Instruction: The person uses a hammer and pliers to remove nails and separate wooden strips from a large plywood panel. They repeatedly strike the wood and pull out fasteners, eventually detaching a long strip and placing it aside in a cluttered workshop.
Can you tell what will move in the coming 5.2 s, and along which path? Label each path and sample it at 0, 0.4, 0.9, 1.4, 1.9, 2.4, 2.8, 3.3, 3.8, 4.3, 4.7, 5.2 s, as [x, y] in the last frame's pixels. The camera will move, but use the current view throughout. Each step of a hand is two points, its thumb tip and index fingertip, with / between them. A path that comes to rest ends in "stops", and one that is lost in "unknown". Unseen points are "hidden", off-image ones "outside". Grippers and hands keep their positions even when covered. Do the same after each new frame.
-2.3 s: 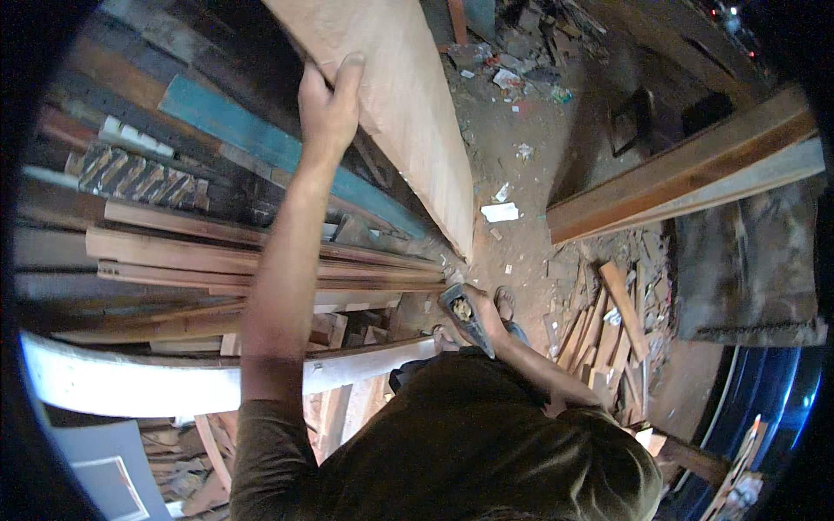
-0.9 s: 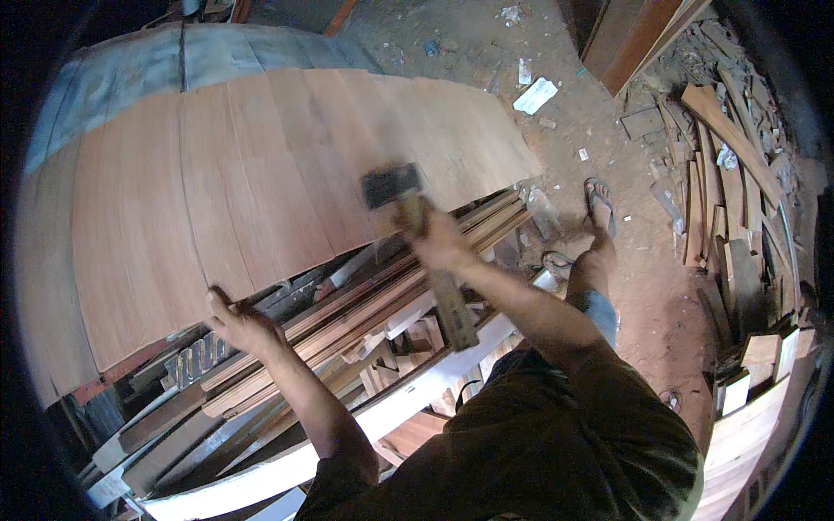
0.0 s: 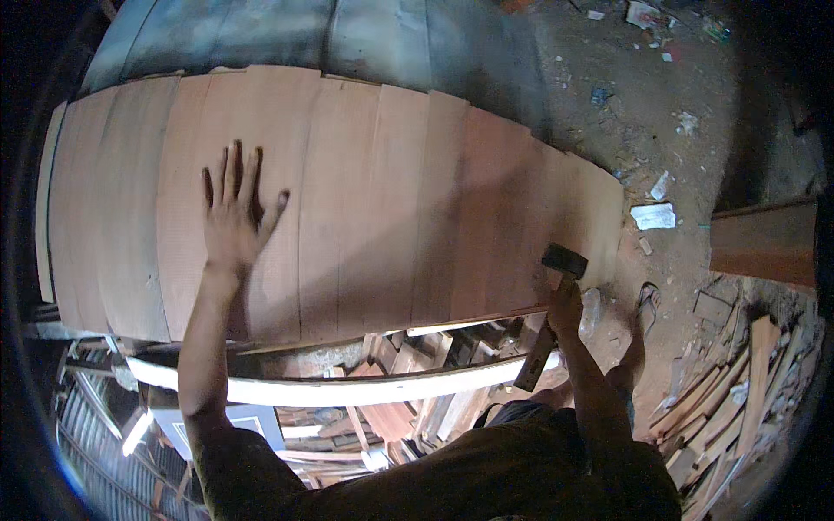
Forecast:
large wooden plank panel: [332, 208] [332, 208] [332, 208] [332, 208] [332, 208] [332, 208] [485, 244] [481, 239] [503, 217] [503, 222] [511, 223] [506, 214]
wooden-handled hatchet hammer: [554, 302] [568, 305] [597, 319] [618, 334] [602, 353] [526, 318] [559, 283] [593, 286] [555, 289] [590, 290] [604, 297] [601, 287]
left hand: [283, 192]/[258, 147] [366, 120]/[338, 79] [472, 177]/[461, 139] [514, 276]/[517, 254] [515, 294]/[523, 270] [440, 331]/[401, 332] [445, 299]/[441, 283] [451, 295]/[443, 280] [432, 296]/[422, 279] [425, 299]/[413, 286] [435, 298]/[422, 284] [441, 291]/[429, 275]
right hand: [550, 294]/[561, 284] [566, 289]/[573, 289] [594, 311]/[601, 308] [618, 323]/[627, 319] [599, 342]/[607, 337] [520, 318]/[532, 295] [553, 284]/[564, 266] [593, 275]/[597, 270] [550, 291]/[563, 270] [592, 282]/[599, 278] [609, 280]/[617, 279] [603, 278]/[613, 272]

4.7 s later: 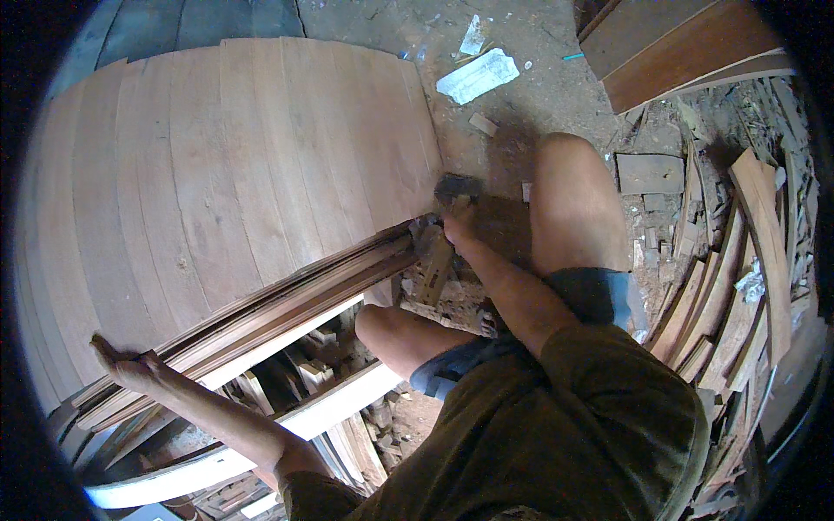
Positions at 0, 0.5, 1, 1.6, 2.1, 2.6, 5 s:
large wooden plank panel: [222, 182] [193, 172] [154, 191] [126, 180] [113, 178] [78, 213] hidden
wooden-handled hatchet hammer: [447, 228] [437, 214] [420, 215] [310, 228] [315, 236] [264, 227] outside
left hand: [93, 344]/[94, 327] [88, 333]/[90, 313] [99, 332]/[103, 314] [92, 320]/[90, 308] [87, 340]/[85, 322] unknown
right hand: [441, 197]/[460, 190] [434, 198]/[448, 183] [409, 199]/[418, 190] [299, 230]/[303, 196] [302, 238]/[306, 204] [248, 218]/[254, 188] outside

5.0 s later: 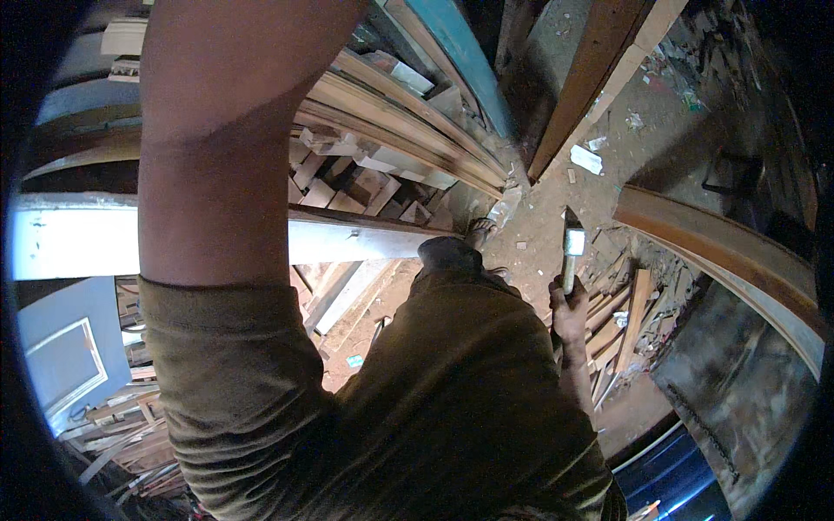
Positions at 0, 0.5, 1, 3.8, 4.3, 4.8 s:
large wooden plank panel: hidden hidden [617, 42] hidden hidden [674, 13]
wooden-handled hatchet hammer: [569, 271] [556, 274] [551, 288] [598, 75] [597, 89] [549, 185]
right hand: [551, 283]/[555, 285] [540, 293]/[544, 294] [532, 301]/[535, 301] [575, 61]/[586, 86] [570, 88]/[581, 100] [535, 208]/[550, 202]

